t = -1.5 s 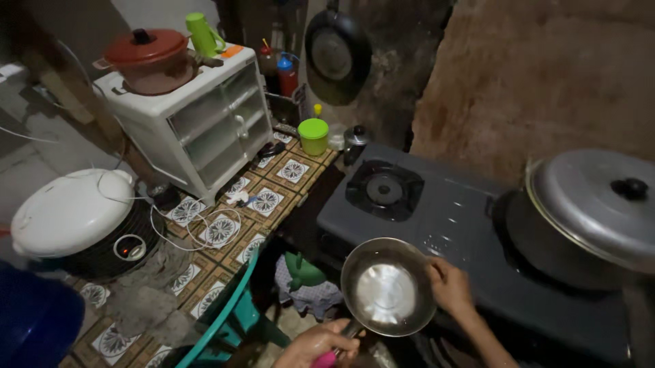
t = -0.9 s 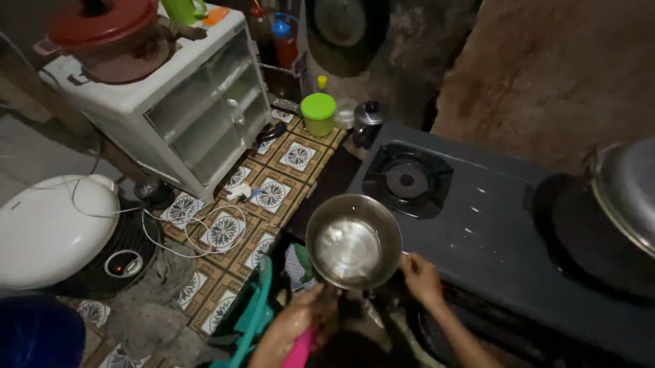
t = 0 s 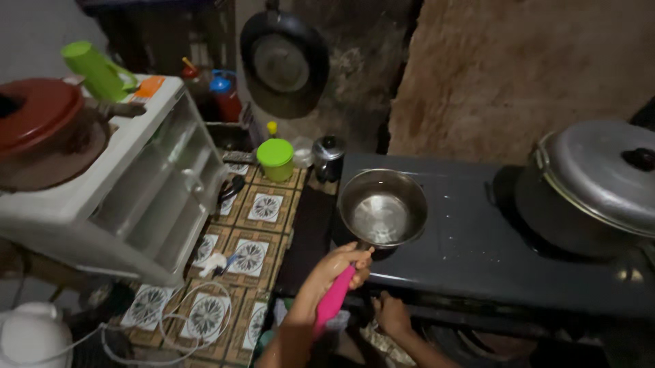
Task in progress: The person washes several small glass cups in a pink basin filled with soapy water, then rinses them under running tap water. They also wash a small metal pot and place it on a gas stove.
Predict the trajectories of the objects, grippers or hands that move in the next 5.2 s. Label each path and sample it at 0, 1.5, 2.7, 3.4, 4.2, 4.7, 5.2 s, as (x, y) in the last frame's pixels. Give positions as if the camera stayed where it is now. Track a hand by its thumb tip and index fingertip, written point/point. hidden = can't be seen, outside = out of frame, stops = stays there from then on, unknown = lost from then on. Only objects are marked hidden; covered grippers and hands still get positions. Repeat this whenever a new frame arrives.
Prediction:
small metal saucepan with pink handle: (382, 210) (391, 186) (390, 181) (369, 191) stops
left hand: (368, 253)/(365, 256) (363, 205)/(378, 220) (357, 234)/(362, 232) (361, 272)/(354, 260) outside outside outside
right hand: (373, 300)/(379, 304) (376, 296)/(373, 319) (380, 314)/(377, 294) (399, 282)/(408, 245) outside/(319, 343) outside outside

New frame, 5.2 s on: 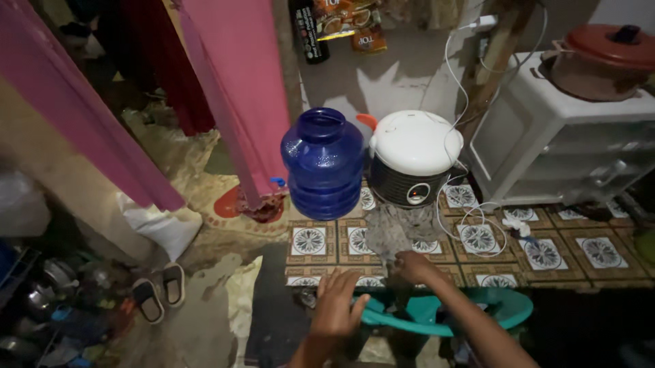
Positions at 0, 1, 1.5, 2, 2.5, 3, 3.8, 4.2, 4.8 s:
grey cloth rag: (397, 233) (371, 219) (401, 228) (406, 257) (409, 235) (410, 264) (517, 324) (503, 323) (507, 352)
teal plastic chair: (435, 312) (435, 312) (435, 312) (435, 312) (435, 312) (435, 312) (434, 301) (417, 305) (379, 359)
left hand: (366, 298)/(357, 273) (368, 225)/(380, 221) (393, 219)/(392, 211) (393, 233)/(415, 241) (392, 226)/(399, 232) (422, 276)/(411, 237) (403, 291)/(359, 274) (381, 295)/(376, 290) (326, 345)/(326, 339)
right hand: (391, 273)/(396, 257) (406, 230)/(398, 216) (421, 229)/(414, 227) (417, 240)/(400, 242) (467, 213)/(478, 201) (428, 263)/(422, 255) (552, 284)/(539, 282) (523, 284)/(509, 282) (509, 322)/(498, 317)

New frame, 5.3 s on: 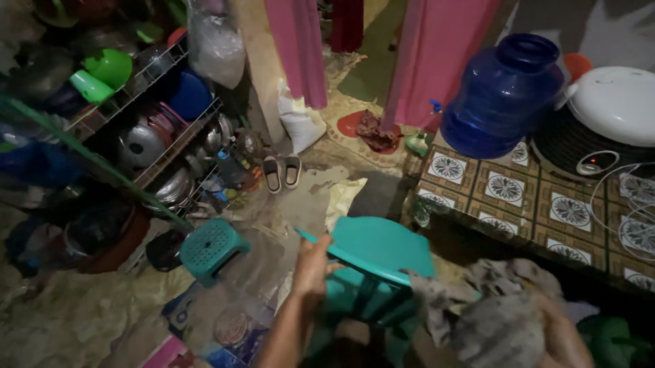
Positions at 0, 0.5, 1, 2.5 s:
grey cloth rag: (493, 312) (406, 286) (413, 270) (424, 259)
teal plastic chair: (368, 268) (336, 244) (349, 221) (364, 230)
left hand: (328, 238)/(329, 232) (271, 221)/(279, 228) (273, 210)/(282, 213) (385, 237)/(389, 216)
right hand: (534, 293)/(512, 293) (435, 266)/(424, 261) (444, 252)/(433, 247) (468, 205)/(459, 173)

